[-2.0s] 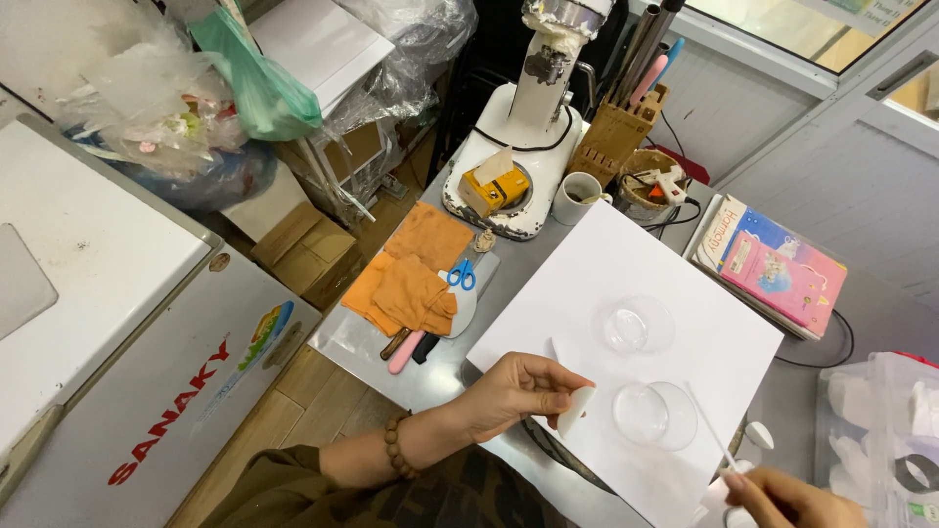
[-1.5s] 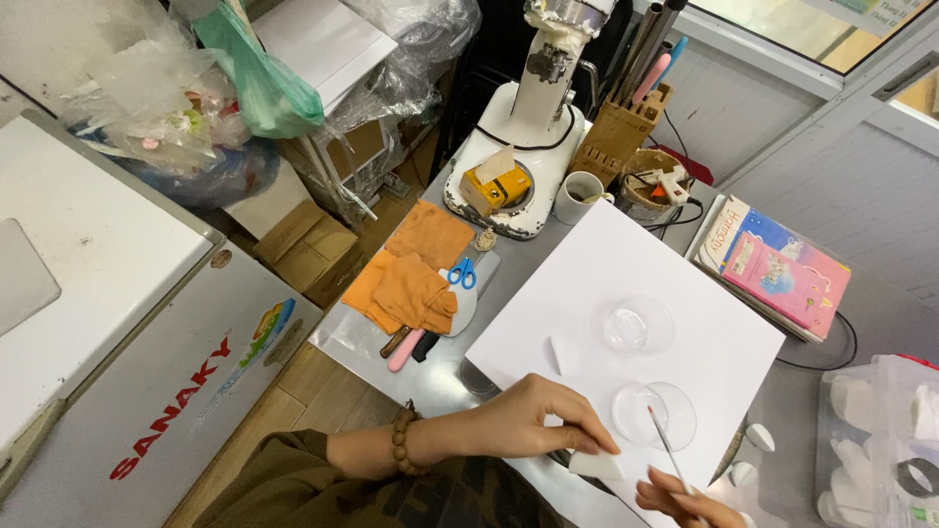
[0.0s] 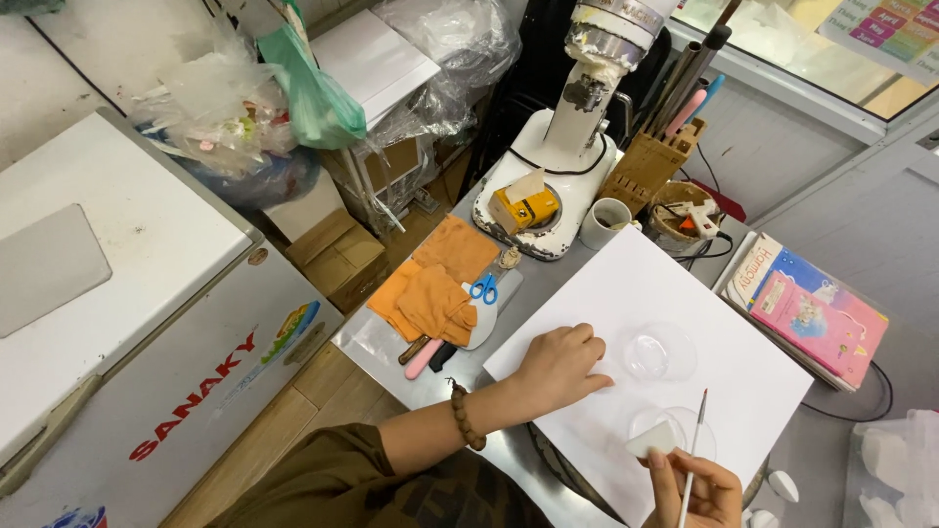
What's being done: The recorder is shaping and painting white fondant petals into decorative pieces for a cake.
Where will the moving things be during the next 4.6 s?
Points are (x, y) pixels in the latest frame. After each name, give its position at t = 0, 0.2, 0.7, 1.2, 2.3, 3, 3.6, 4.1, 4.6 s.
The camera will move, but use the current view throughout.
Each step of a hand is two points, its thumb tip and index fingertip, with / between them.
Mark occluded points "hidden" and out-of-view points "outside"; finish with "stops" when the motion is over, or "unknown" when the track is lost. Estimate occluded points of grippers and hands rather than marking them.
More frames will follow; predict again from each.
thin white paintbrush: (693, 459) (695, 461) (678, 453) (672, 457) (674, 460) (654, 466) (657, 458) (655, 464) (695, 471)
white fondant petal: (651, 439) (654, 438) (640, 434) (633, 440) (633, 439) (617, 445) (616, 465) (616, 484) (634, 456)
white fondant petal: hidden (615, 372) (622, 434) (621, 440) (624, 440) (609, 444) (610, 467) (611, 487) (629, 459)
left hand: (608, 380)/(593, 361) (609, 380)/(600, 370) (621, 424)/(603, 415) (614, 434)/(588, 430) (615, 437)/(614, 426) (618, 433)/(620, 404) (625, 449)/(618, 441) (616, 464)/(625, 453) (617, 500)/(656, 442)
right hand: (658, 453)/(683, 460) (657, 453)/(688, 461) (646, 450)/(672, 457) (637, 455)/(665, 462) (639, 450)/(668, 466) (623, 466)/(641, 488) (621, 457)/(650, 472) (634, 470)/(664, 482) (695, 490)/(686, 475)

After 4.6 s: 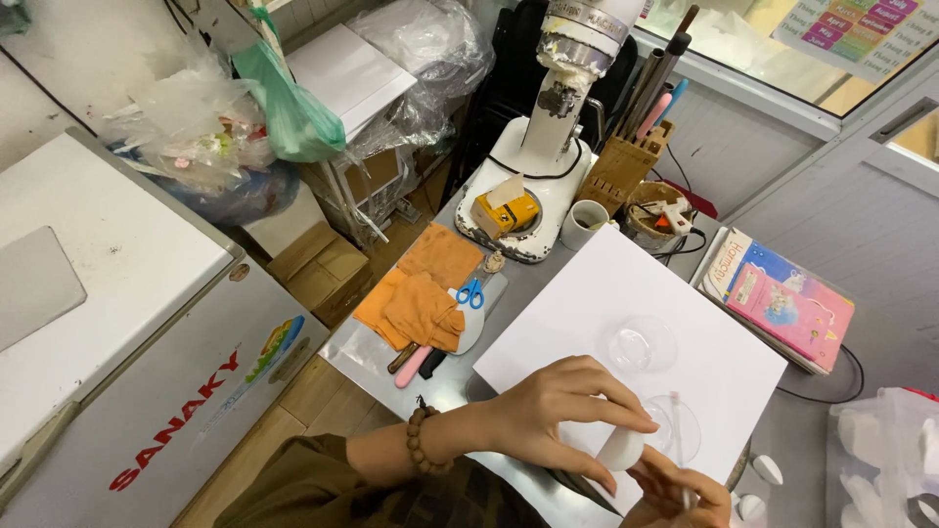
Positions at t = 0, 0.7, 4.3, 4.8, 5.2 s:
thin white paintbrush: (681, 461) (705, 509) hidden hidden hidden
white fondant petal: (622, 449) outside hidden hidden hidden
white fondant petal: (618, 452) outside hidden hidden hidden
left hand: (608, 492)/(642, 432) outside/(707, 527) (637, 346)/(656, 325) (466, 302)/(452, 277) (441, 287)/(439, 276)
right hand: (682, 479)/(673, 465) outside/(680, 495) unknown

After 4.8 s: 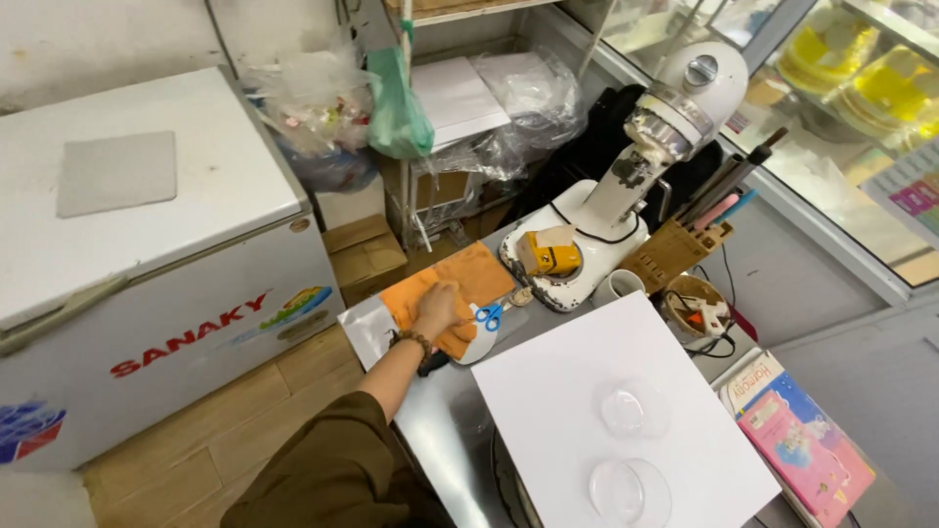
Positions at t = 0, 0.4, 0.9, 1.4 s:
clear plastic cup: (631, 408) (631, 408) (631, 408) (599, 520)
clear plastic cup: (629, 493) (629, 493) (629, 493) (670, 511)
left hand: (462, 323)/(455, 296) (442, 303)/(442, 292) (589, 439)/(651, 370) outside/(666, 470)

